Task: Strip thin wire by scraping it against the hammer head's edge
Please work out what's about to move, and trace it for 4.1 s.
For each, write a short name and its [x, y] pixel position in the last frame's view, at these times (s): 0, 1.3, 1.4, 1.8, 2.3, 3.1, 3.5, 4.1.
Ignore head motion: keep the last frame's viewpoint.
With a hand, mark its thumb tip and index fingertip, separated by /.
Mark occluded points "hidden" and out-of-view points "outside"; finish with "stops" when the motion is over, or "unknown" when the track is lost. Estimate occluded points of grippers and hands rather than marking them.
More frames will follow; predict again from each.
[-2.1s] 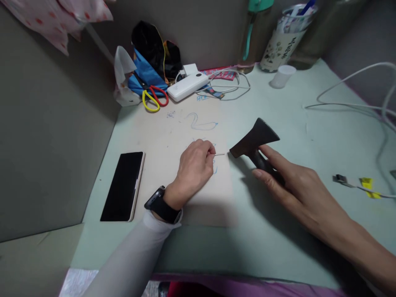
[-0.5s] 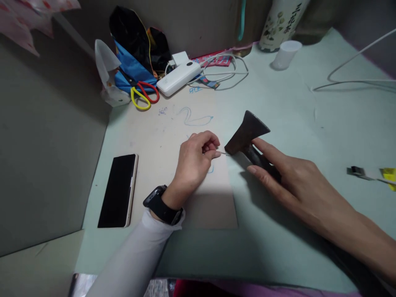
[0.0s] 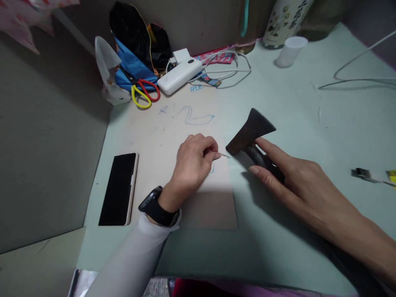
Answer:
dark hammer with black handle: [250, 144] [250, 144] [249, 144] [241, 146] [241, 144] [238, 144] [237, 141] [240, 141]
short thin metal wire: [223, 155] [219, 150] [218, 152] [215, 153] [214, 152] [215, 150] [215, 148] [217, 147]
left hand: [216, 152]/[218, 156] [208, 149]/[215, 147] stops
right hand: [254, 165]/[249, 139] [257, 164]/[251, 139] [256, 164]/[249, 140] [248, 170]/[242, 143] [249, 168]/[244, 141] [244, 168]/[240, 141] [243, 166]/[236, 139] [246, 165]/[239, 138]

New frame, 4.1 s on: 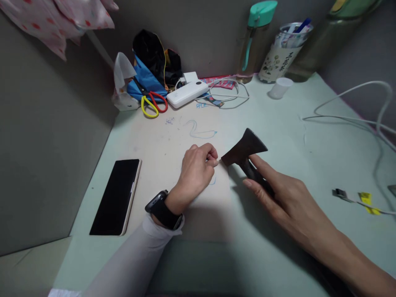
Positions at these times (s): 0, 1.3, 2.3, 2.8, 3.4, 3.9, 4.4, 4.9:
dark hammer with black handle: [244, 158] [248, 160] [236, 157] [239, 158] [244, 156] [238, 154] [235, 157] [254, 147]
short thin metal wire: [220, 160] [222, 162] [220, 165] [221, 165] [221, 165] [221, 166] [222, 168] [223, 170]
left hand: [210, 162]/[218, 161] [213, 161]/[220, 165] [214, 162]/[220, 166] [201, 175]/[219, 167] [202, 179]/[218, 170] [204, 180]/[217, 170] [204, 179]/[217, 171] [213, 168]/[216, 173]
right hand: [250, 179]/[242, 154] [252, 184]/[246, 158] [243, 181]/[236, 159] [242, 182]/[237, 158] [249, 181]/[241, 154] [240, 180]/[235, 154] [243, 180]/[236, 154] [258, 161]/[250, 143]

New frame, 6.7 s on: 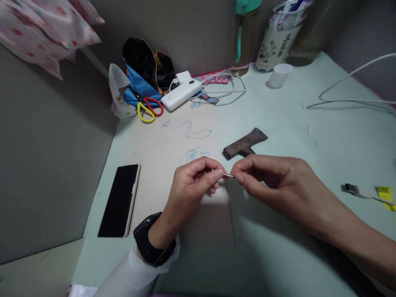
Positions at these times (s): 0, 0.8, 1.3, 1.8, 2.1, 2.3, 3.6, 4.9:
dark hammer with black handle: [246, 149] [246, 149] [258, 151] [228, 165] [228, 162] [227, 162] [222, 163] [230, 168]
short thin metal wire: [228, 175] [218, 166] [217, 166] [213, 167] hidden hidden [212, 164] [215, 167]
left hand: [225, 170]/[224, 174] [206, 165]/[211, 171] [205, 165]/[210, 170] [206, 164]/[209, 170] [205, 163]/[208, 169] [206, 162]/[209, 169] [207, 160]/[205, 161] [208, 161]/[202, 166]

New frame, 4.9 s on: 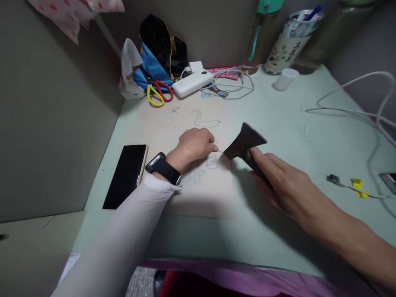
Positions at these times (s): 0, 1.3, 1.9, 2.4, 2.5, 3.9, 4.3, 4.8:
dark hammer with black handle: [244, 149] [237, 149] [259, 145] [257, 142] [257, 141] [288, 128] [280, 130] [283, 120]
short thin metal wire: [222, 153] [222, 153] [223, 155] hidden hidden [253, 128] [250, 137] [251, 136]
left hand: [216, 148]/[209, 152] [216, 148]/[210, 150] [217, 148]/[217, 148] [212, 159]/[219, 163] [210, 159]/[218, 163] [248, 127]/[255, 129] [246, 135]/[254, 137] [244, 136]/[254, 138]
right hand: [256, 174]/[243, 152] [252, 166]/[238, 146] [263, 167]/[256, 146] [268, 159]/[255, 142] [268, 158]/[254, 141] [290, 140]/[283, 131] [281, 146]/[277, 133] [288, 141]/[281, 120]

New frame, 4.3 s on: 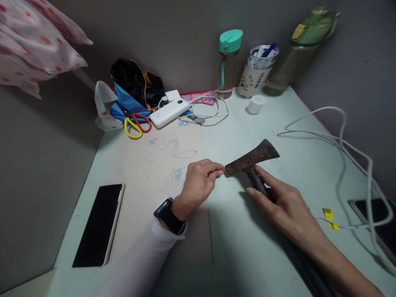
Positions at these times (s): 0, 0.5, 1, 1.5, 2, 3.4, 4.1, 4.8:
dark hammer with black handle: [249, 166] [245, 164] [254, 171] [256, 176] [254, 176] [249, 169] [250, 168] [245, 169]
left hand: [220, 169]/[227, 171] [218, 170]/[227, 172] [219, 173]/[231, 177] [225, 174]/[230, 179] [224, 171]/[230, 177] [221, 173]/[229, 182] stops
right hand: [249, 186]/[249, 166] [250, 187]/[244, 163] [258, 195]/[253, 166] [260, 202]/[254, 174] [258, 202]/[254, 176] [254, 193]/[245, 170] stops

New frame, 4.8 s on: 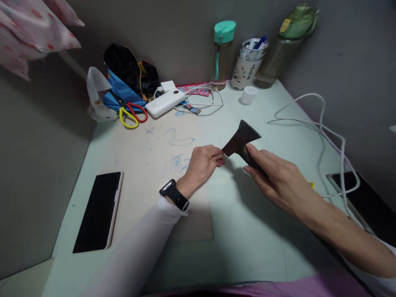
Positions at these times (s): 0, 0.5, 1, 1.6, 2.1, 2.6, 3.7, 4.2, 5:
dark hammer with black handle: [241, 147] [240, 147] [241, 147] [246, 144] [245, 145] [250, 142] [252, 139] [245, 145] [258, 141]
right hand: [249, 166]/[240, 147] [249, 167]/[239, 147] [249, 167]/[240, 147] [251, 167]/[244, 144] [252, 167]/[243, 146] [255, 164]/[245, 143] [256, 162]/[246, 140] [251, 165]/[242, 145] [257, 160]/[254, 140]

